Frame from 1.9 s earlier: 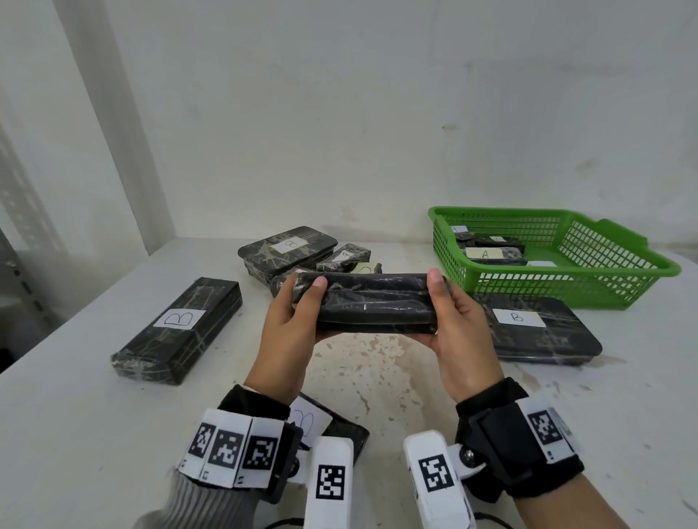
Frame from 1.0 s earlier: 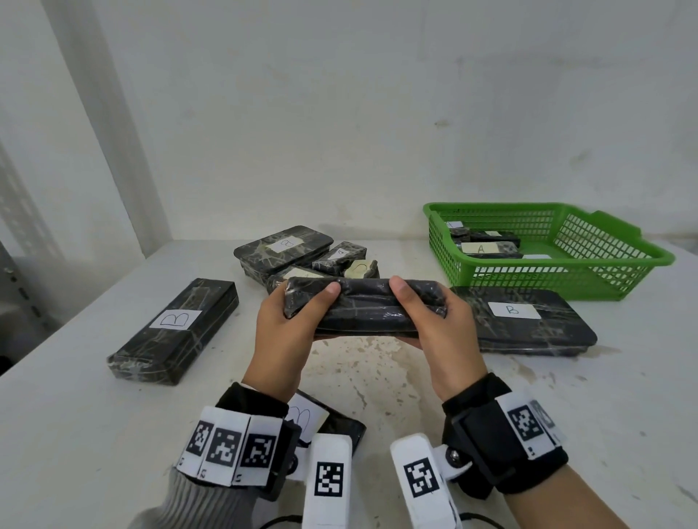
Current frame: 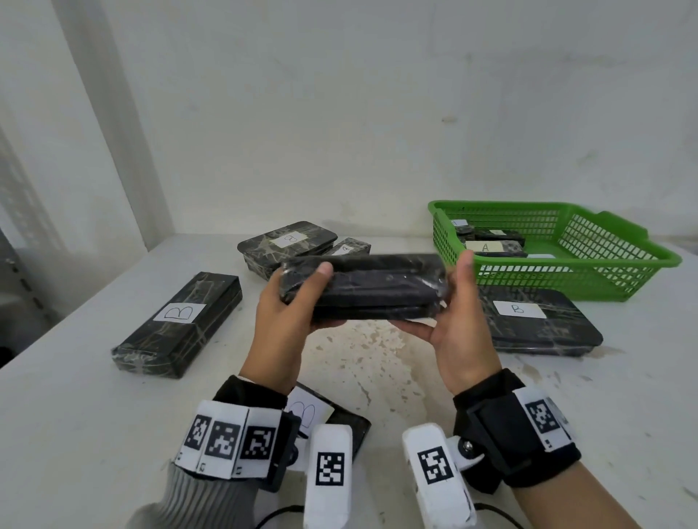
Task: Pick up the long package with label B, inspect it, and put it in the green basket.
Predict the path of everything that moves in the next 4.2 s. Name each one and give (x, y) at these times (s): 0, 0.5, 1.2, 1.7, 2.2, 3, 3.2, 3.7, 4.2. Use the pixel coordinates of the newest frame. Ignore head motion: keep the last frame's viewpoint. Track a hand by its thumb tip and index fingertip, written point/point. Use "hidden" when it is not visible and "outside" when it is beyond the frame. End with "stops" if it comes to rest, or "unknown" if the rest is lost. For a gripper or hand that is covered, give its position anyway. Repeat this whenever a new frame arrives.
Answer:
long black wrapped package with cream B label: (364, 286) (374, 275) (379, 297) (369, 294) (374, 299) (373, 298) (370, 299) (365, 299) (363, 273)
left hand: (328, 266)/(320, 259) (321, 265)/(317, 271) (363, 284)/(374, 273) (349, 278)/(360, 269) (364, 295)/(358, 269) (361, 299)/(355, 289) (361, 299)/(356, 288) (347, 305)/(344, 292) (352, 300)/(333, 257)
right hand: (463, 258)/(412, 263) (459, 251)/(384, 262) (414, 272)/(378, 266) (400, 276)/(367, 267) (403, 269)/(377, 275) (389, 288)/(375, 278) (384, 291)/(374, 279) (400, 268)/(375, 265) (373, 315)/(416, 248)

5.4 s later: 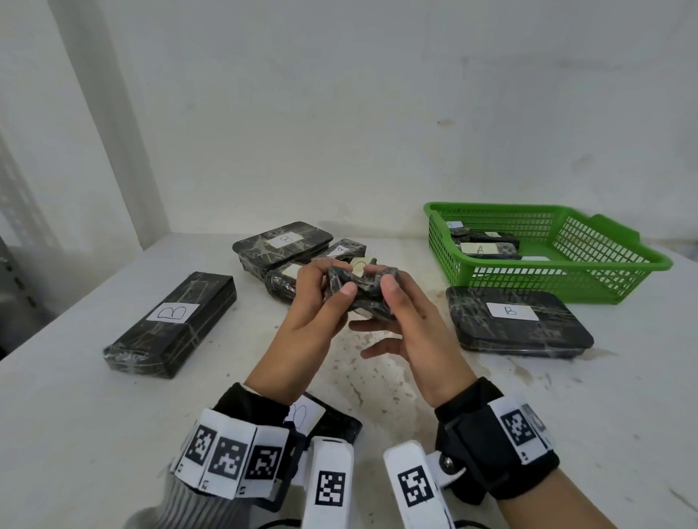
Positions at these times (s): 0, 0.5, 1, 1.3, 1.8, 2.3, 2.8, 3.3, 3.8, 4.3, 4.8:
long black wrapped package with cream B label: (366, 292) (368, 299) (365, 298) (365, 294) (361, 290) (347, 281) (376, 284) (407, 289) (491, 224) (494, 249) (489, 272)
left hand: (350, 286)/(352, 272) (355, 289)/(357, 280) (350, 288)/(351, 281) (348, 289)/(349, 279) (344, 293)/(343, 273) (271, 255)/(305, 254) (309, 267)/(341, 274) (349, 274)/(365, 278) (435, 294)/(447, 306) (421, 325)/(434, 334) (415, 326)/(428, 336)
right hand: (386, 277)/(364, 267) (398, 273)/(371, 278) (387, 276)/(369, 279) (374, 287)/(368, 282) (365, 299)/(370, 275) (386, 303)/(400, 262) (426, 272)/(419, 266) (456, 265)/(448, 277) (536, 203)/(535, 218) (528, 231)/(532, 243) (522, 263)/(535, 269)

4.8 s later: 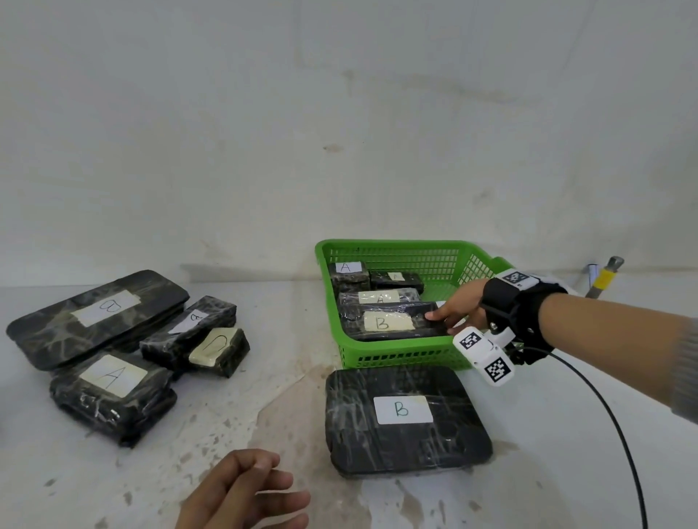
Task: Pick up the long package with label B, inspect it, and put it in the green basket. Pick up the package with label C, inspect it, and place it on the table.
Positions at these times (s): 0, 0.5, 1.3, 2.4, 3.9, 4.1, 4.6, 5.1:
left hand: (269, 462)/(285, 479) (275, 466)/(288, 481) (176, 490)/(186, 495) outside (108, 490)/(145, 462) (91, 504)/(146, 456) (92, 511)/(147, 458) (79, 513)/(125, 462)
right hand: (424, 318)/(438, 324) (445, 324)/(439, 324) (306, 425)/(307, 430) outside (212, 447)/(181, 464) (198, 470)/(184, 457) (201, 467)/(180, 465) (179, 510)/(193, 423)

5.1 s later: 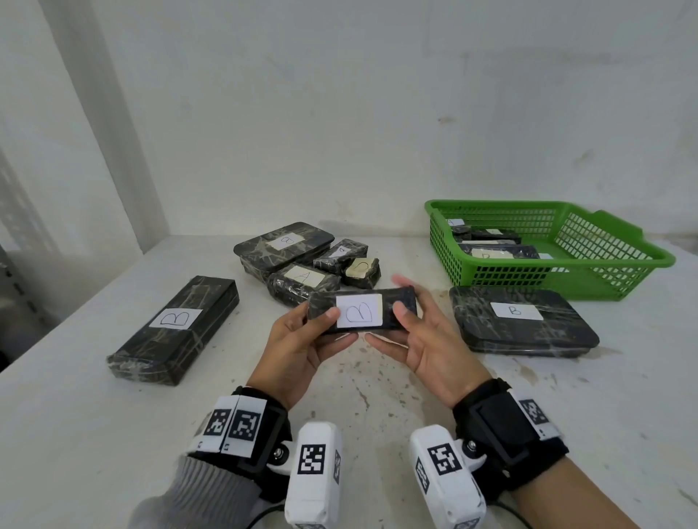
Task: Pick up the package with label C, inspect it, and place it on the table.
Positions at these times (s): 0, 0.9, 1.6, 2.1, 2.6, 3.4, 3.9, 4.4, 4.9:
thin flat black package with white B label: (362, 310) (369, 306) (365, 315) (374, 307) (372, 313) (375, 315) stops
left hand: (335, 312)/(346, 300) (334, 297)/(347, 290) (344, 309)/(348, 302) (339, 299)/(345, 284) (334, 306)/(342, 289) (351, 313)/(344, 298) (354, 312)/(342, 302) (359, 314)/(359, 314) (362, 315)/(360, 315)
right hand: (396, 309)/(386, 279) (395, 306)/(395, 274) (393, 305)/(380, 297) (432, 282)/(386, 293) (428, 280)/(388, 300) (408, 295)/(395, 305) (395, 303)/(397, 309) (385, 309)/(396, 307) (384, 321)/(397, 309)

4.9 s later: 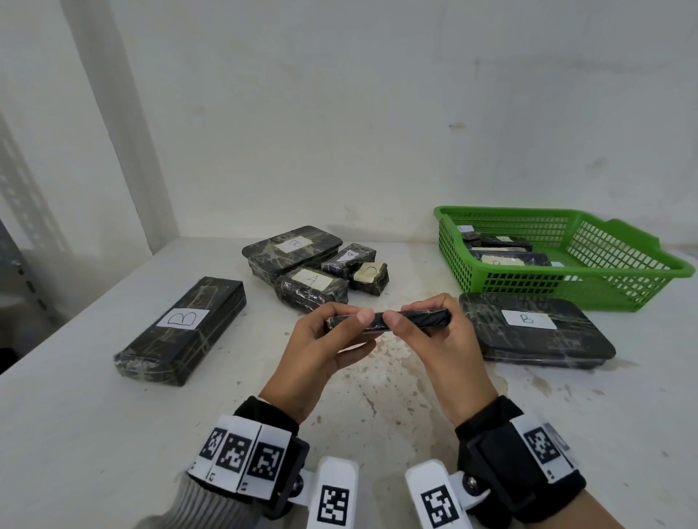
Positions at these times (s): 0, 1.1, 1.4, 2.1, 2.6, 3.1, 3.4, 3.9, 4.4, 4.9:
thin flat black package with white B label: (386, 321) (375, 315) (375, 317) (378, 319) (374, 324) (372, 320) (366, 320) (364, 319) (364, 315) (373, 318)
left hand: (372, 318)/(369, 319) (348, 321)/(346, 283) (347, 319)/(354, 298) (343, 302)/(361, 304) (352, 316)/(360, 314) (354, 323)/(358, 311) (350, 319)/(351, 309) (327, 305)/(339, 303) (334, 304)/(347, 302) (341, 308)/(349, 307)
right hand: (393, 325)/(407, 314) (414, 302)/(408, 287) (416, 299)/(401, 296) (416, 300)/(395, 302) (400, 310)/(391, 312) (387, 325)/(387, 309) (383, 332)/(378, 306) (393, 318)/(384, 300) (421, 304)/(397, 302) (407, 311)/(400, 308)

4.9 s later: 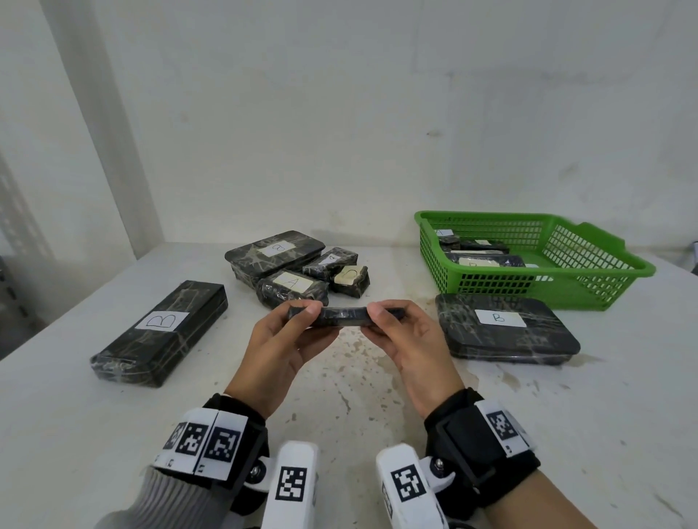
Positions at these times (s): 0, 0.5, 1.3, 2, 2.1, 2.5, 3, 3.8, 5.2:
thin flat black package with white B label: (346, 316) (349, 321) (338, 315) (357, 306) (349, 313) (348, 318) (349, 327) (335, 314) (346, 315)
left hand: (314, 307)/(323, 307) (331, 319)/(325, 313) (321, 317)/(310, 302) (322, 308)/(329, 277) (327, 318)/(342, 293) (333, 323)/(346, 308) (336, 327)/(346, 317) (314, 302)/(310, 286) (326, 314)/(350, 303)
right hand: (377, 309)/(373, 307) (359, 321)/(376, 313) (388, 283)/(367, 303) (386, 302)/(363, 290) (372, 305)/(355, 297) (368, 312)/(354, 307) (360, 319)/(350, 317) (351, 334)/(347, 318) (364, 306)/(357, 314)

